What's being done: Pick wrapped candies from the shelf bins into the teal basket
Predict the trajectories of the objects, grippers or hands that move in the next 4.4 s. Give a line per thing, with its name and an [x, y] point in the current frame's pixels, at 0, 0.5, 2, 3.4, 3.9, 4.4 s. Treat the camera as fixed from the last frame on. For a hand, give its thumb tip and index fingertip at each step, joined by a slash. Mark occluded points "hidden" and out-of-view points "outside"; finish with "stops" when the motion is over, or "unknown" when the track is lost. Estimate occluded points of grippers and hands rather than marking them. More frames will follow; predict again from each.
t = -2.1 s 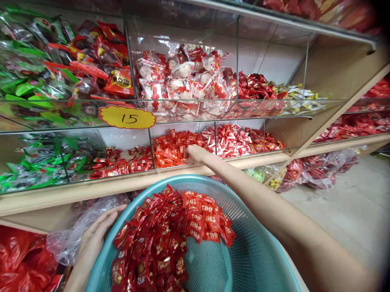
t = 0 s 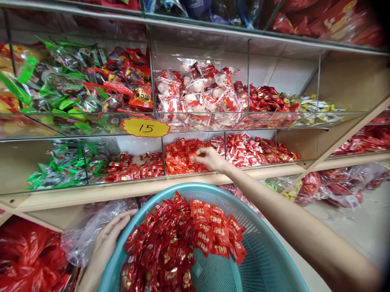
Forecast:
orange-red wrapped candy: [193, 156] [201, 175] [193, 205] hidden hidden hidden
orange-red wrapped candy: hidden hidden hidden hidden [205, 187] [197, 200]
left hand: [131, 214]/[136, 210] [123, 212]/[129, 208] [188, 199]/[187, 210] [139, 203]/[147, 203] stops
right hand: [190, 160]/[197, 162] [202, 176]/[202, 176] [198, 215]/[188, 197] [197, 161]/[199, 155] [210, 188]/[208, 187] [194, 190]/[196, 189]

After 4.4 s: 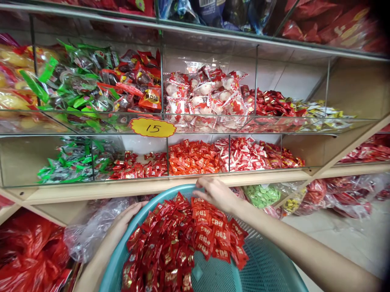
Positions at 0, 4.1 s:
right hand: [196, 191]/[198, 190] [224, 204]/[219, 201]

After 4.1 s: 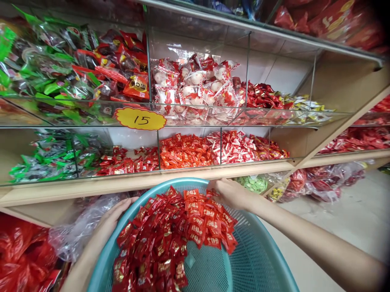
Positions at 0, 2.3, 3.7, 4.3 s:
orange-red wrapped candy: hidden [195, 155] [205, 194] hidden
right hand: [215, 196]/[210, 194] [194, 161]/[195, 157] [206, 194]/[204, 195] [191, 158]/[192, 158]

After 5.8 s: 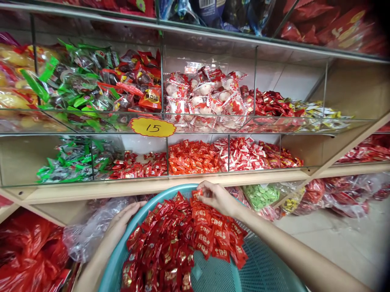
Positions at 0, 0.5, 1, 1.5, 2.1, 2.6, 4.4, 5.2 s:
orange-red wrapped candy: hidden hidden hidden hidden [214, 167] [237, 225] hidden hidden
right hand: [198, 197]/[198, 192] [196, 197]/[196, 192] [198, 179]/[199, 183] [190, 164]/[193, 163] [211, 175]/[213, 169] [246, 231]/[241, 232] unknown

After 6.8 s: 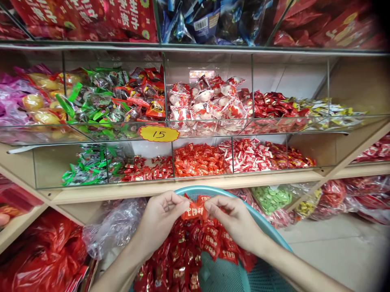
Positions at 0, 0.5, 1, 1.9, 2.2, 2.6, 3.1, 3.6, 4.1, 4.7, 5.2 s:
orange-red wrapped candy: [196, 211] [199, 205] [219, 255] [206, 257] [210, 261] stops
orange-red wrapped candy: hidden hidden hidden hidden hidden [194, 166] [205, 173] [223, 230] [230, 267] [225, 267] [228, 271]
left hand: [190, 202]/[188, 209] [196, 194]/[193, 201] [144, 195]/[147, 193] [153, 201]/[156, 203] stops
right hand: [207, 204]/[207, 217] [203, 214]/[198, 203] [221, 261]/[224, 256] [202, 262]/[209, 255] [197, 172]/[195, 170] [194, 176]/[195, 171] [204, 173]/[208, 173] [224, 240]/[224, 233] [232, 277]/[232, 265] [231, 272]/[226, 264] [201, 171]/[201, 172]

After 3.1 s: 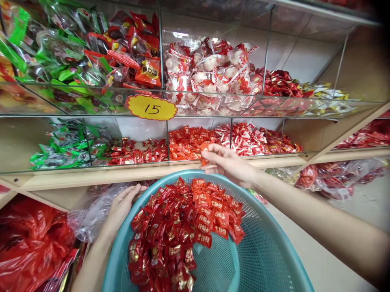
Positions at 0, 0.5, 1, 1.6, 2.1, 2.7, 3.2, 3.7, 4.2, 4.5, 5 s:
orange-red wrapped candy: [205, 154] [220, 211] [222, 242] [217, 242] [221, 246] stops
orange-red wrapped candy: hidden hidden hidden hidden hidden hidden [204, 148] [224, 233] [221, 234] stops
right hand: [202, 155]/[206, 156] [220, 220]/[219, 213] [223, 249]/[223, 239] [221, 245]/[217, 239] [197, 154]/[197, 156] [189, 155]/[186, 146] [204, 154]/[201, 149] [236, 243]/[232, 239] [229, 241]/[225, 238] [219, 231]/[223, 227] [189, 145]/[180, 144]

